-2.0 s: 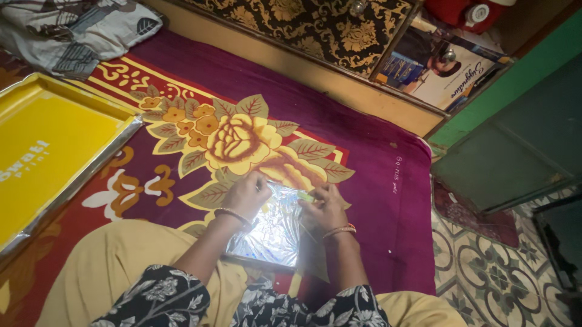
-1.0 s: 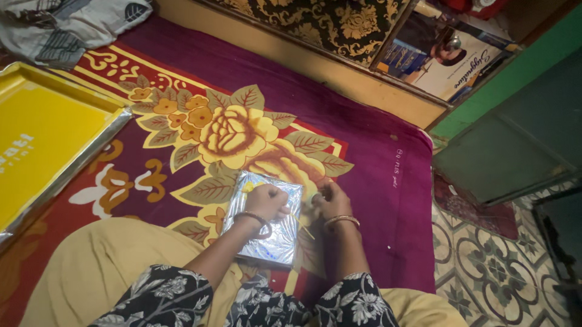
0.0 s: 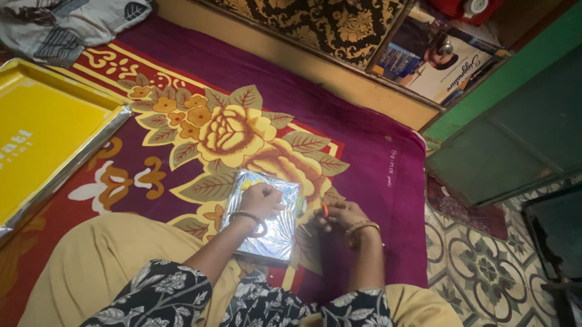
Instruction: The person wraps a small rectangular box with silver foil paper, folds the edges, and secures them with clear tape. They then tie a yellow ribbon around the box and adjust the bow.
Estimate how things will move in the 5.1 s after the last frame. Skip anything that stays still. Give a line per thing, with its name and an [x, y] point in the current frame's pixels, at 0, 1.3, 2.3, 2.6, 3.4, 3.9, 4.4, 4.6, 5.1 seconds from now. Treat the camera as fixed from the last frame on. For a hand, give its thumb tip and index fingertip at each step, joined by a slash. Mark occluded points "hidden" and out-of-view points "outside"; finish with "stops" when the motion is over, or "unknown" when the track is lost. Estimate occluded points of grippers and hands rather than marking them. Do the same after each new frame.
orange-handled scissors: [325, 210] [302, 214] [304, 211] [308, 207] [306, 213] [321, 202] [325, 199] [327, 197] [329, 194]
left hand: [280, 192]/[278, 197] [281, 197]/[281, 202] [281, 199]/[281, 207] [282, 199]/[281, 207] [273, 187]/[276, 193] [271, 181]/[276, 187] [282, 190]/[285, 196] [283, 194]/[286, 199] [287, 184]/[287, 174]
right hand: [325, 207]/[321, 206] [299, 213]/[291, 211] [301, 206]/[289, 206] [306, 204]/[293, 207] [304, 209]/[291, 209] [316, 196]/[310, 197] [308, 195]/[311, 198] [309, 193]/[316, 193] [310, 201]/[321, 196]

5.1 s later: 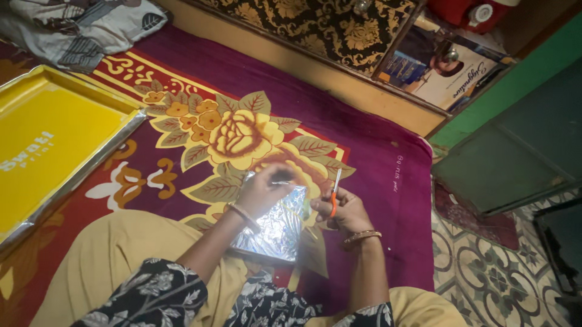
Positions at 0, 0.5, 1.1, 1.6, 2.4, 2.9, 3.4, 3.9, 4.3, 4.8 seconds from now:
orange-handled scissors: [334, 196] [336, 192] [326, 225] [317, 226] [333, 219] [337, 222] [335, 213] [337, 213] [327, 203] [321, 209]
left hand: [293, 186]/[292, 176] [307, 212]/[311, 202] [294, 207]/[303, 191] [298, 217]/[308, 201] [292, 206]/[292, 182] [290, 209]/[290, 186] [327, 218]/[319, 198] [328, 212]/[323, 195] [319, 201]/[317, 186] [259, 173]/[260, 147]
right hand: [315, 203]/[325, 198] [319, 199]/[325, 192] [318, 235]/[314, 223] [310, 239]/[311, 227] [327, 219]/[349, 197] [334, 222]/[342, 223] [332, 210]/[351, 204] [336, 213]/[349, 206] [328, 208]/[342, 202] [320, 213]/[325, 205]

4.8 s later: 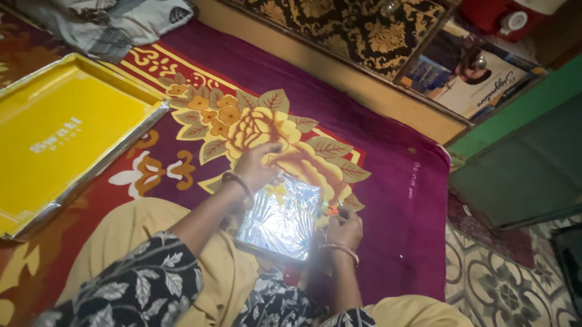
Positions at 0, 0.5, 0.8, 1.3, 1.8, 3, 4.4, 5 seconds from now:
left hand: [278, 170]/[280, 145] [270, 197]/[287, 169] [265, 198]/[285, 173] [258, 183]/[269, 170] [247, 187]/[249, 183] [253, 177]/[251, 175] [252, 172]/[249, 171] [264, 172]/[254, 181]
right hand: [334, 214]/[340, 207] [298, 161]/[283, 168] [293, 166]/[288, 169] [292, 155]/[288, 160] [275, 171]/[274, 173] [260, 178]/[267, 180] [335, 213]/[342, 209] [308, 224]/[316, 218]

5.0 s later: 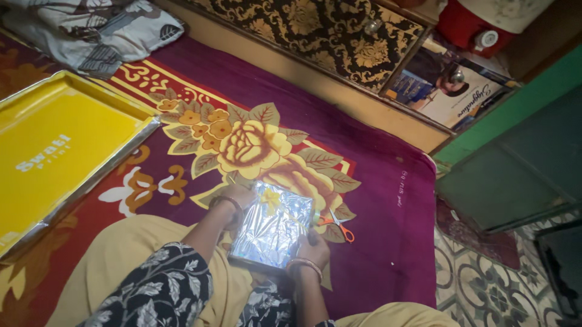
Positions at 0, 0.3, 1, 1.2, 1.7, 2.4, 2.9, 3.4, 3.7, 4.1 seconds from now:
silver foil-wrapped box with yellow bow: [272, 227] [274, 227] [265, 226] [272, 223] [292, 194] [260, 191] [261, 206] [261, 202] [264, 203] [266, 203]
left hand: [257, 185]/[248, 194] [264, 191]/[258, 201] [256, 181]/[253, 183] [258, 173]/[249, 181] [220, 155]/[223, 159] [210, 138]/[213, 137] [248, 167]/[249, 165] [260, 159]/[263, 160] [270, 170]/[271, 168] [260, 200]/[261, 192]
right hand: [302, 236]/[310, 229] [307, 234]/[312, 229] [305, 225]/[298, 230] [312, 213]/[302, 215] [316, 175]/[317, 178] [247, 204]/[251, 186] [244, 233]/[245, 221] [281, 199]/[271, 205] [276, 204]/[275, 204] [296, 199]/[296, 198]

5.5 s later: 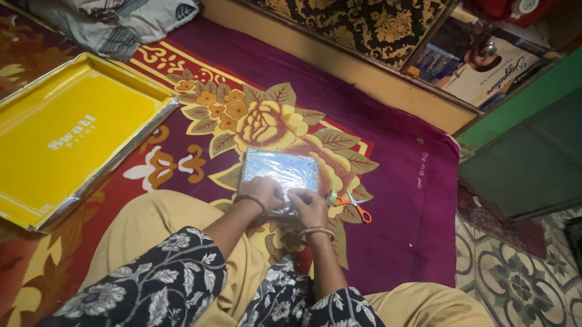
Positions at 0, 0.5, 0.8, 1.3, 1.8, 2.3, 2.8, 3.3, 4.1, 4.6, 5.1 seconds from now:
small roll of clear tape: [332, 198] [332, 198] [332, 198] [332, 198] [332, 198] [332, 198] [332, 198] [332, 198] [325, 198] [314, 184] [312, 183]
left hand: [282, 205]/[280, 200] [275, 201]/[278, 199] [274, 198]/[277, 198] [276, 199]/[278, 198] [276, 201]/[277, 196] [273, 197]/[278, 197] [260, 154]/[256, 146] [252, 156]/[243, 154] [298, 183]/[297, 178] [306, 183]/[309, 175] [307, 190]/[311, 173]
right hand: [291, 195]/[291, 192] [281, 205]/[283, 205] [279, 207]/[283, 207] [275, 208]/[282, 208] [274, 207]/[281, 208] [276, 213]/[288, 198] [288, 210]/[312, 201] [289, 222]/[307, 195] [318, 196]/[325, 196] [329, 187]/[324, 180] [322, 185]/[316, 184]

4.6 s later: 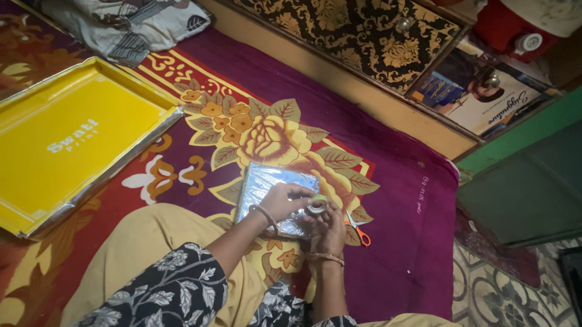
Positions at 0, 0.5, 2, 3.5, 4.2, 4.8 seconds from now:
silver foil-wrapped box with yellow bow: [277, 201] [277, 201] [277, 201] [280, 201] [279, 204] [275, 187]
small roll of clear tape: [317, 204] [316, 203] [307, 203] [344, 204] [344, 210] [344, 210]
left hand: [310, 203]/[313, 194] [311, 210]/[315, 193] [302, 199]/[302, 197] [256, 174]/[251, 158] [270, 166]/[269, 164] [271, 132]/[268, 153]
right hand: [333, 208]/[327, 200] [325, 205]/[319, 204] [303, 211]/[307, 198] [342, 203]/[356, 200] [249, 239]/[270, 201] [268, 231]/[284, 196]

